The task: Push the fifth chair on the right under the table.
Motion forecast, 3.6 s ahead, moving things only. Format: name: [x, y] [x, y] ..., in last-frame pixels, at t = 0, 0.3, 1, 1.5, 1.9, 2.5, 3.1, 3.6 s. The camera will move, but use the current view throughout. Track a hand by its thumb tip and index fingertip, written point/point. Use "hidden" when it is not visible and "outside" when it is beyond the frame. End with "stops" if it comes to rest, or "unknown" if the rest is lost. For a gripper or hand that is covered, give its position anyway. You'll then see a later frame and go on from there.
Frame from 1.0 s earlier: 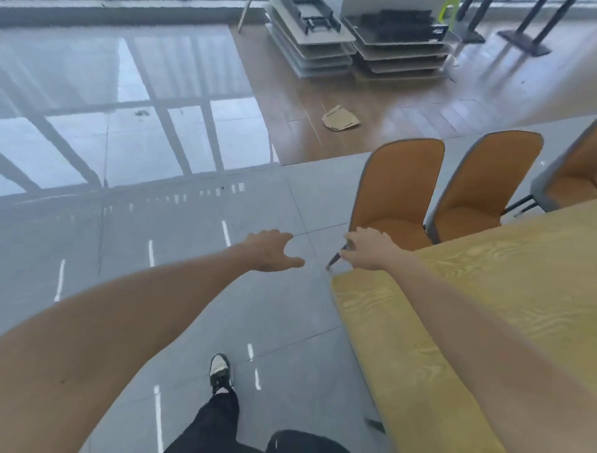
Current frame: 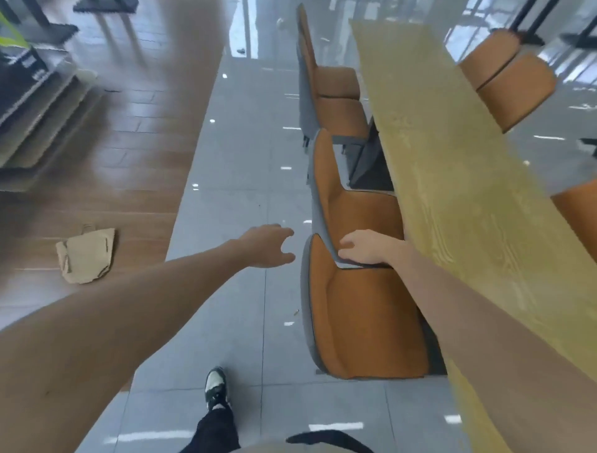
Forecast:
orange chair with grey back: [359, 316] [359, 316] [359, 316] [356, 292] stops
left hand: [294, 254]/[291, 229] [312, 204]/[326, 185] [311, 190]/[328, 190] [316, 184]/[317, 183] [314, 189]/[314, 189] [315, 191]/[315, 188] [315, 192]/[314, 191] [313, 193]/[311, 192]
right hand: [339, 251]/[343, 243] [351, 208]/[366, 199] [330, 218]/[342, 246] [309, 256]/[324, 254] [309, 254]/[316, 251] [305, 254]/[313, 251] [307, 255]/[310, 252] [305, 259]/[311, 256]

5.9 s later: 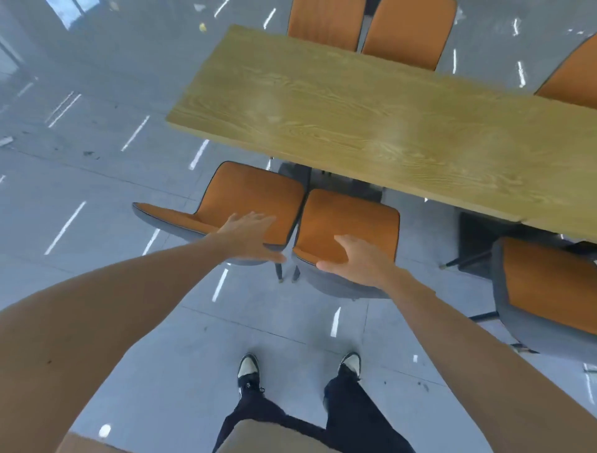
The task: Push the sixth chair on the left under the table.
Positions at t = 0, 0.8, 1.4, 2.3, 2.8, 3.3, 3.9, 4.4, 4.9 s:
orange chair with grey back: [347, 238] [350, 248] [349, 249] [351, 251] [352, 255] [350, 248] stops
left hand: [285, 257]/[273, 216] [238, 248]/[241, 250] [238, 249]/[242, 251] [234, 253]/[236, 254] [233, 243]/[235, 245] [231, 246]/[233, 247] [237, 248]/[239, 249] stops
right hand: [318, 263]/[336, 236] [331, 278]/[322, 266] [332, 281]/[322, 271] [330, 284]/[324, 274] [328, 284]/[319, 269] [323, 277]/[319, 273] [327, 283]/[324, 280] [328, 284]/[325, 281] [319, 277]/[319, 268]

